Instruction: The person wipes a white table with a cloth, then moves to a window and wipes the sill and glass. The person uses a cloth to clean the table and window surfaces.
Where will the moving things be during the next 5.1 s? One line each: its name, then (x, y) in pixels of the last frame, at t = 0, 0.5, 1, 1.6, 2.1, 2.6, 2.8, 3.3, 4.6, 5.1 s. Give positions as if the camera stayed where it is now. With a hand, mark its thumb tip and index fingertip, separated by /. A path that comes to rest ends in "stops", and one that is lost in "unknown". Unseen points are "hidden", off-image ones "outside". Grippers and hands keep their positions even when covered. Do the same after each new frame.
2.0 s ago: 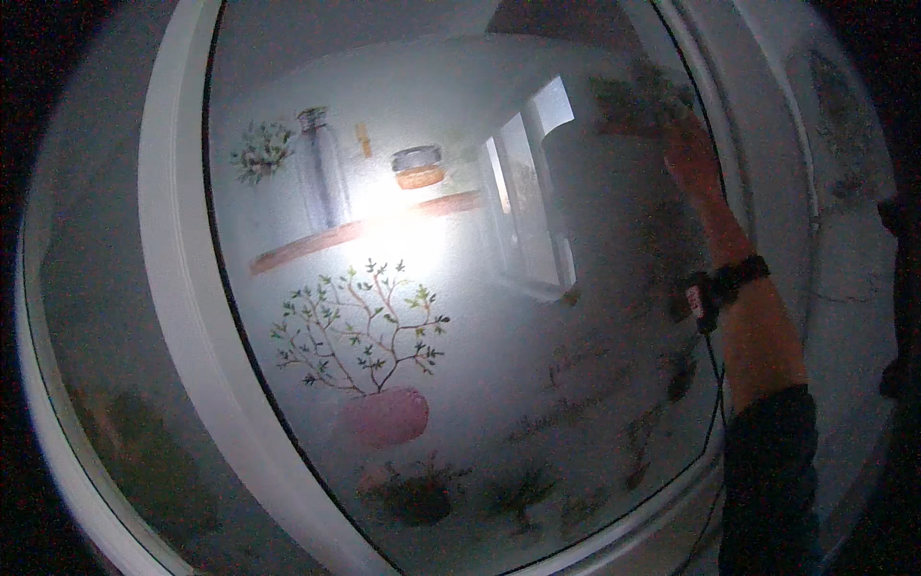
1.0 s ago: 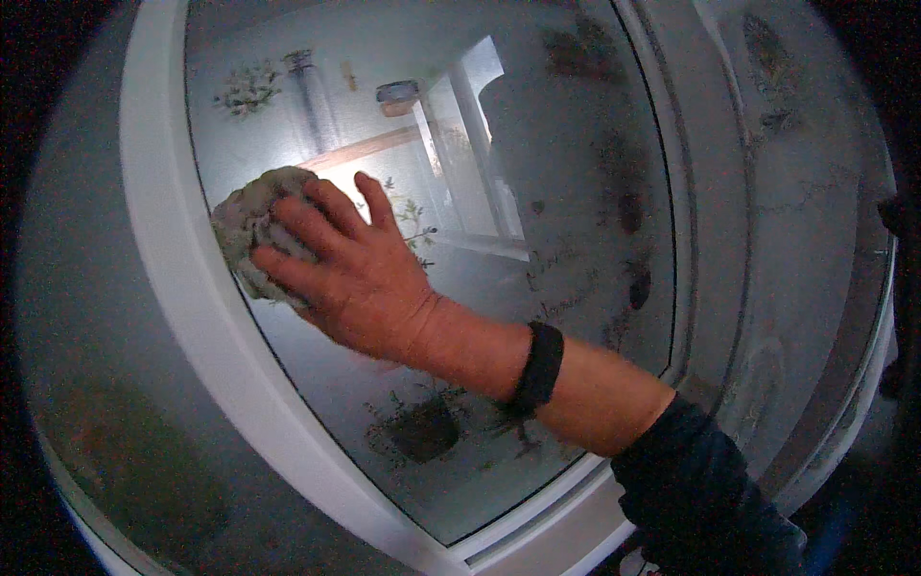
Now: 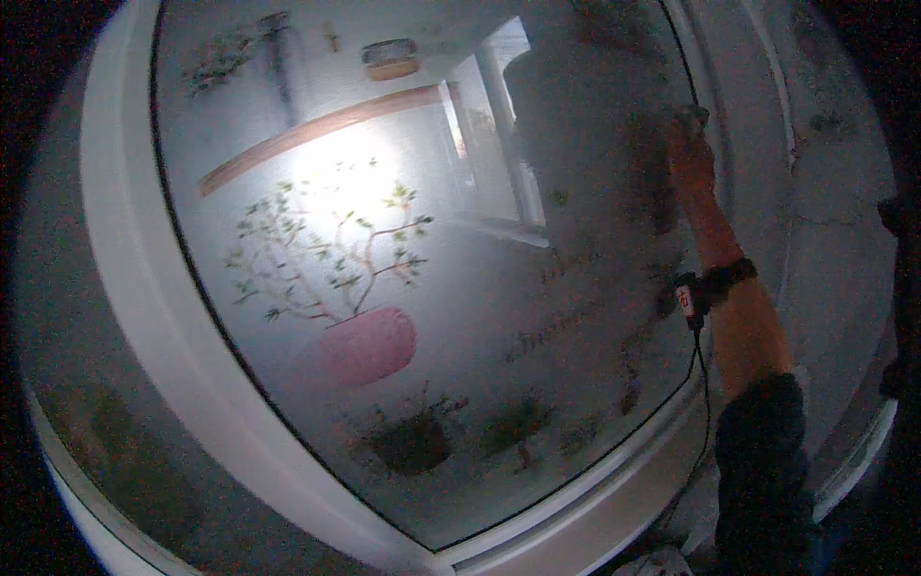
grey-green cleaning cloth: (686, 125) (357, 181) (347, 230) (655, 112) (610, 135) (324, 302) (345, 309) (677, 204) (536, 377) (708, 301)
left hand: outside outside (401, 570)/(392, 574) outside outside (362, 575)/(354, 573) (374, 574)/(363, 572) outside outside outside
right hand: (661, 133)/(669, 113) (381, 244)/(345, 191) (373, 279)/(348, 242) (640, 140)/(638, 114) (586, 154)/(597, 134) (333, 362)/(303, 322) (379, 359)/(346, 321) (666, 221)/(676, 203) (522, 404)/(529, 378) (691, 314)/(703, 296)

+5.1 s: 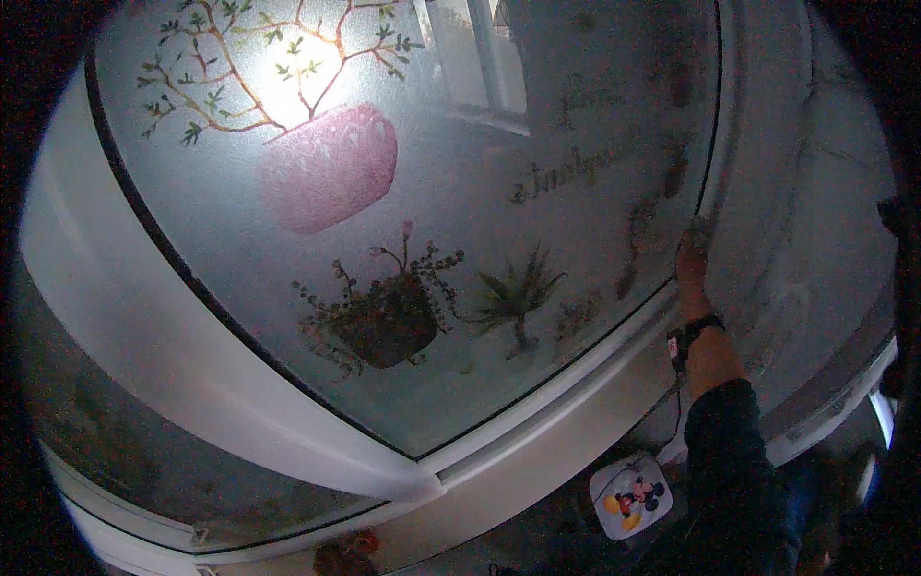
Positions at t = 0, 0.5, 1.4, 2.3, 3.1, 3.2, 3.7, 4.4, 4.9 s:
grey-green cleaning cloth: (696, 235) (569, 327) (359, 212) (432, 397) (662, 306) (667, 303) (681, 288) (530, 404) (569, 402)
left hand: (361, 539)/(345, 546) (368, 541)/(357, 545) (360, 532)/(351, 527) (376, 514)/(357, 513) (367, 528)/(359, 520) (369, 528)/(362, 519) (375, 529)/(361, 524) (369, 531)/(360, 522) (364, 531)/(353, 523)
right hand: (678, 245)/(691, 228) (552, 340)/(573, 314) (378, 263)/(342, 218) (438, 412)/(417, 395) (646, 322)/(659, 313) (656, 312)/(669, 306) (664, 300)/(676, 291) (508, 428)/(514, 402) (569, 406)/(577, 385)

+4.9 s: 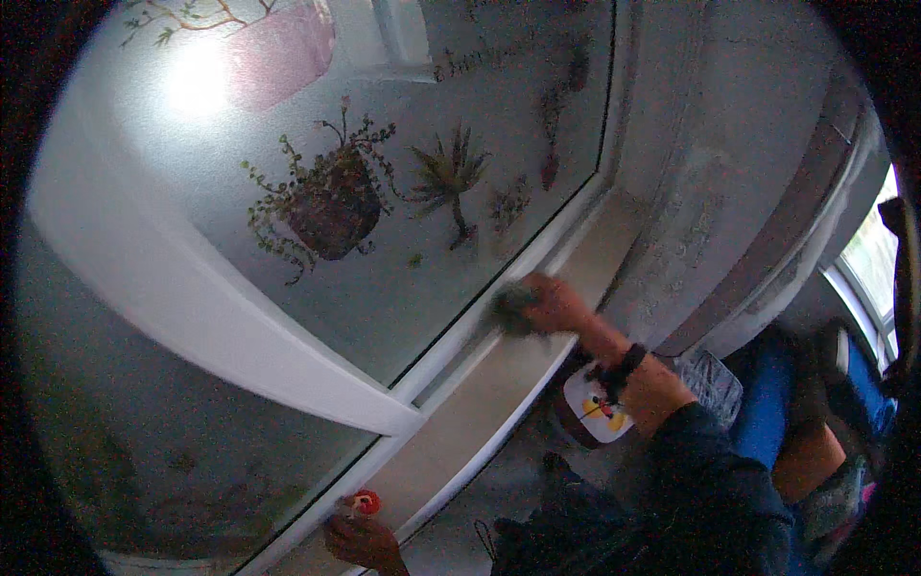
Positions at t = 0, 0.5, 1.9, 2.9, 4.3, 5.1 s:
grey-green cleaning cloth: (518, 307) (519, 304) (549, 266) (604, 209) (632, 211) (553, 291)
left hand: (357, 514)/(343, 509) (355, 513)/(348, 512) (397, 475)/(386, 486) (406, 478)/(395, 494) (394, 480)/(384, 482) (381, 483)/(366, 485)
right hand: (519, 309)/(520, 287) (523, 319)/(516, 293) (557, 274)/(550, 253) (599, 217)/(599, 204) (631, 212)/(636, 197) (549, 304)/(552, 286)

